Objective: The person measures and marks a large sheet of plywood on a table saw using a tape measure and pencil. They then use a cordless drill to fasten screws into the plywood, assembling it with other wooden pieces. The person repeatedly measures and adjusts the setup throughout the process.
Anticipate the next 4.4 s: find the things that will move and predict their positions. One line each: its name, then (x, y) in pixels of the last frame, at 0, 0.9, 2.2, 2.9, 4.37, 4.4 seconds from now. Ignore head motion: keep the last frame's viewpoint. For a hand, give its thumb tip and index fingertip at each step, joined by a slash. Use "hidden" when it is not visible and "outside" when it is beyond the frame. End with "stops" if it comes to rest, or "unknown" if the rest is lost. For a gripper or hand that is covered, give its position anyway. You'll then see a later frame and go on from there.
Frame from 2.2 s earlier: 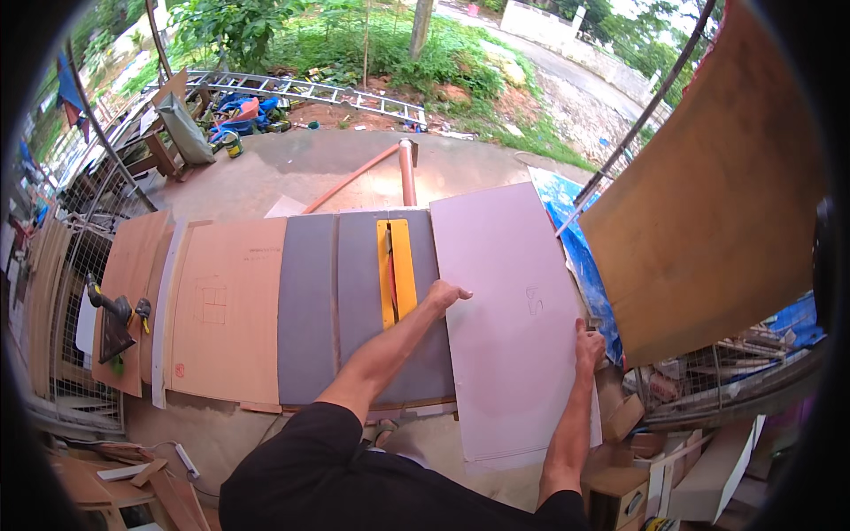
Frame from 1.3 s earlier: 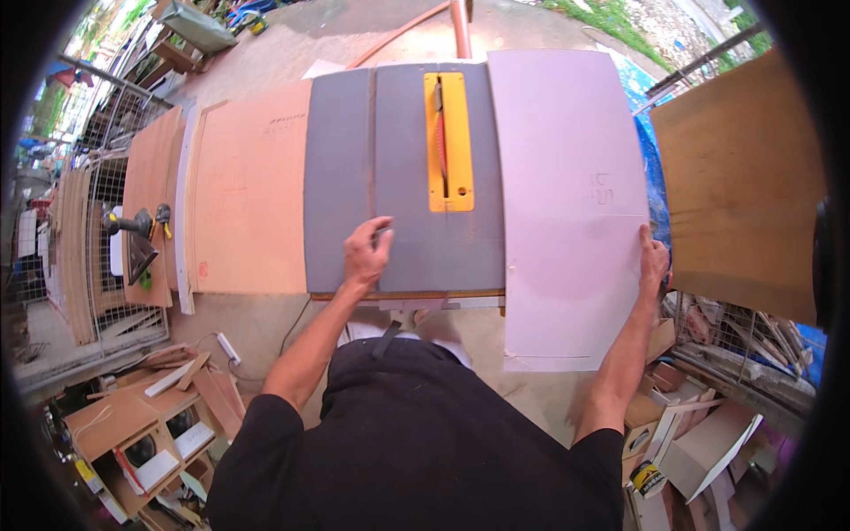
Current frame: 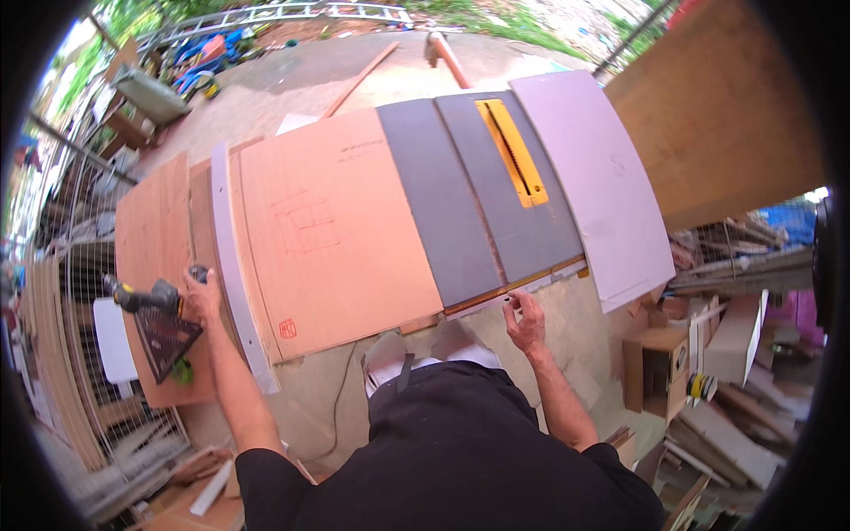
grey and yellow tape measure: (198, 276) (367, 379) (422, 350) (447, 327) (456, 335) (452, 335)
left hand: (212, 274)/(185, 269) (333, 389)/(347, 375) (397, 343)/(397, 344) (433, 326)/(428, 318) (448, 345)/(440, 333) (443, 346)/(435, 334)
right hand: (507, 307)/(511, 295) (492, 318)/(500, 306) (503, 244)/(526, 215) (491, 306)/(488, 298) (517, 282)/(521, 293) (525, 275)/(528, 287)

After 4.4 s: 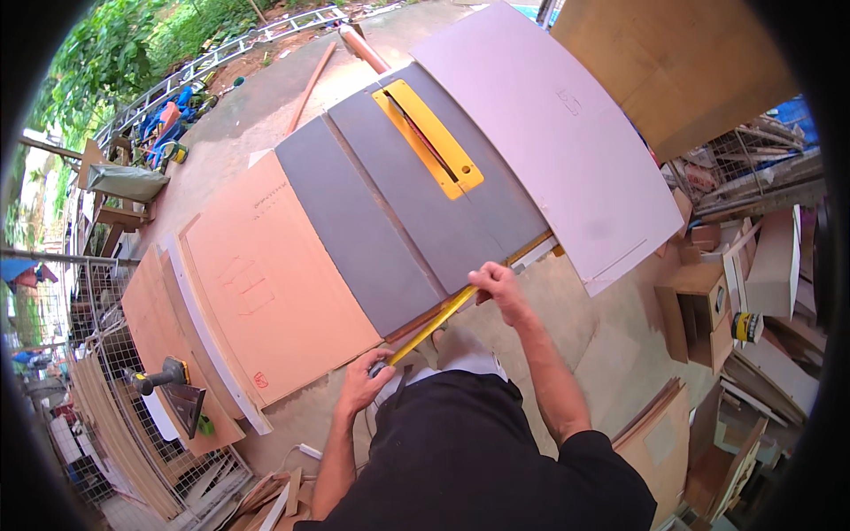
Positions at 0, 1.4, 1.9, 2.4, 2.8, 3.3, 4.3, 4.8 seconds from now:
grey and yellow tape measure: (377, 369) (327, 251) (326, 252) (322, 261) (256, 302) (219, 345) (370, 358) (445, 328)
left hand: (394, 368)/(389, 355) (340, 253)/(338, 245) (340, 256)/(338, 246) (338, 262)/(333, 250) (274, 300)/(268, 290) (234, 345)/(228, 335) (354, 330)/(355, 328) (382, 345)/(387, 347)
right hand: (470, 273)/(481, 284) (448, 194)/(460, 185) (447, 195)/(456, 179) (451, 192)/(459, 177) (455, 185)/(460, 171) (463, 182)/(469, 171) (347, 329)/(340, 330) (451, 341)/(427, 319)

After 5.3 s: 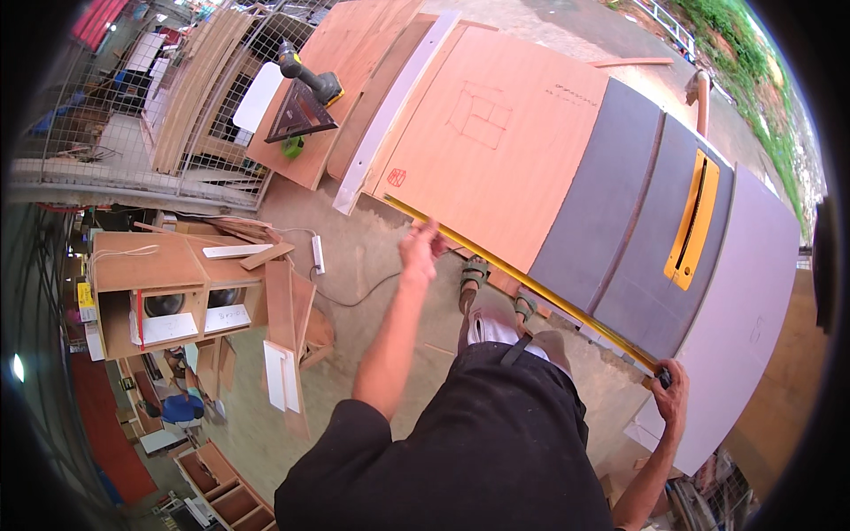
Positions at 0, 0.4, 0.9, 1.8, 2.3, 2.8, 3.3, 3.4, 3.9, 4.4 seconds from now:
grey and yellow tape measure: (664, 376) (663, 370) (661, 367) (641, 349) (651, 359) stops
left hand: (433, 216)/(433, 224) (396, 198)/(396, 208) (383, 190)/(365, 197) (355, 168)/(348, 178) (361, 178)/(346, 184) (363, 178)/(349, 181) (356, 177)/(345, 187) (356, 176)/(343, 187) (463, 225)/(458, 206) (506, 265)/(505, 256)
right hand: (657, 382)/(661, 369) (656, 365)/(661, 364) (654, 360)/(658, 359) (645, 347)/(647, 346) stops

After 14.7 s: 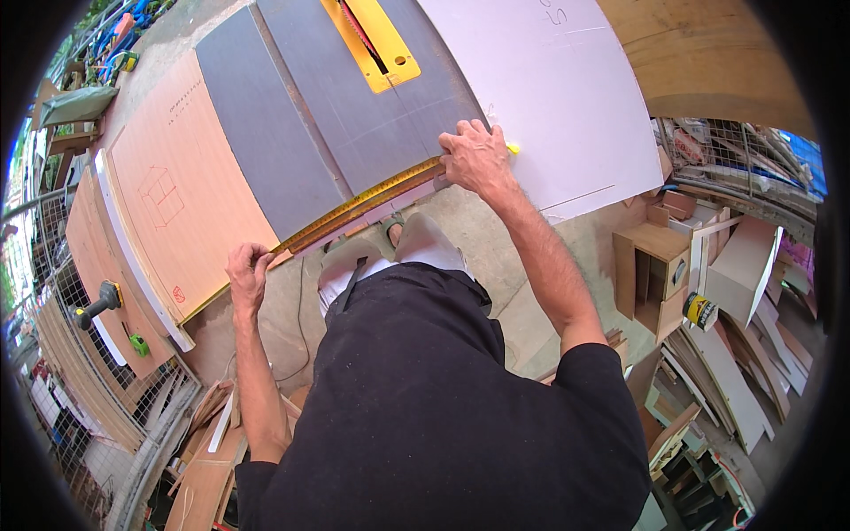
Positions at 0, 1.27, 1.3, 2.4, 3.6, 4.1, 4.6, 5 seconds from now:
grey and yellow tape measure: (460, 157) (460, 161) (460, 162) (463, 151) outside outside stops
left hand: (268, 255)/(262, 254) (268, 260)/(263, 259) (268, 260)/(263, 259) (291, 251)/(284, 251) (185, 82)/(189, 79) (174, 92)/(173, 91) stops
right hand: (445, 163)/(451, 152) (446, 169)/(450, 158) (446, 169)/(450, 158) (469, 159)/(473, 153) outside outside stops

